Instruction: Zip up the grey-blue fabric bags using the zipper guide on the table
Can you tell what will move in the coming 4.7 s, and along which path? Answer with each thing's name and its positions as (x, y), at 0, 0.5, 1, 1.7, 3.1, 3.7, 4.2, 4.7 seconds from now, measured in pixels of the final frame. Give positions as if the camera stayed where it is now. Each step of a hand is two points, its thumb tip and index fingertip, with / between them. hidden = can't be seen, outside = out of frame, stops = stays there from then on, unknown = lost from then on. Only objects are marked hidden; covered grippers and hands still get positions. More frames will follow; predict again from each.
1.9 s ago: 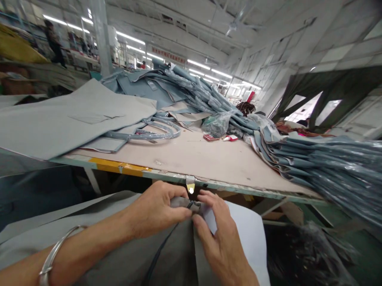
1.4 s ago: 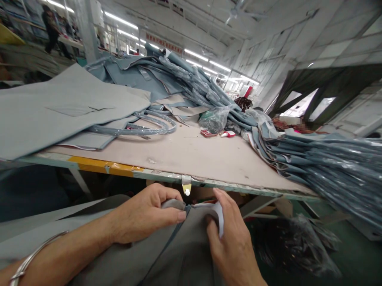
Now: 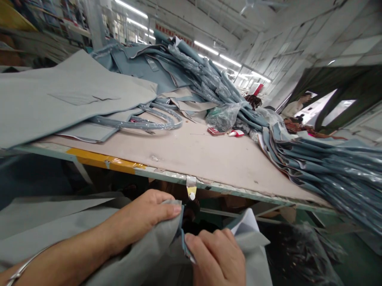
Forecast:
grey-blue fabric bag: (161, 258) (160, 268) outside (164, 237) (168, 232) stops
left hand: (189, 210)/(171, 220) (178, 213)/(168, 220) (93, 159)/(97, 160) (193, 203)/(176, 214) (190, 201)/(173, 207) (192, 200)/(177, 208) (188, 207)/(176, 209) (189, 204)/(178, 207)
right hand: (201, 238)/(190, 236) (221, 238)/(212, 238) (344, 243)/(338, 262) (205, 204)/(217, 222) (201, 197)/(213, 212) stops

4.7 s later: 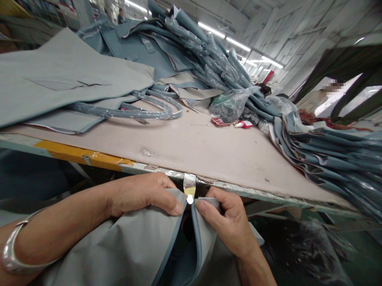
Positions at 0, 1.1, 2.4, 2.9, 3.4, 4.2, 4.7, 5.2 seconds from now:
grey-blue fabric bag: (158, 251) (157, 249) (156, 246) (158, 245) (158, 244) (162, 242) (163, 240) (162, 239)
left hand: (183, 213)/(170, 215) (183, 211)/(172, 212) (182, 210)/(170, 213) (185, 209)/(172, 214) (185, 208)/(173, 215) (192, 204)/(179, 213) (189, 207)/(179, 212) (194, 204)/(186, 210)
right hand: (200, 201)/(214, 218) (198, 198)/(209, 213) (195, 193)/(205, 208) (195, 198)/(207, 211) (196, 196)/(206, 210) (199, 191)/(203, 211) (192, 206)/(202, 216) (194, 201)/(203, 213)

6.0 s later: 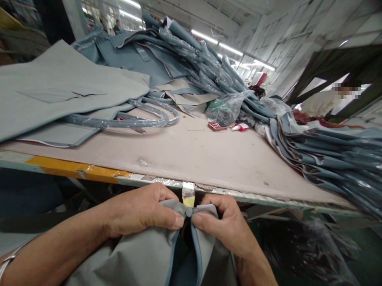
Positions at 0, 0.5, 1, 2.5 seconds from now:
grey-blue fabric bag: (161, 259) (162, 257) (167, 252) (136, 283)
left hand: (187, 224)/(174, 227) (189, 219)/(177, 225) (194, 212)/(185, 222) (205, 173)/(193, 173)
right hand: (193, 218)/(204, 224) (192, 215)/(203, 222) (193, 207)/(203, 217) (216, 177)/(220, 189)

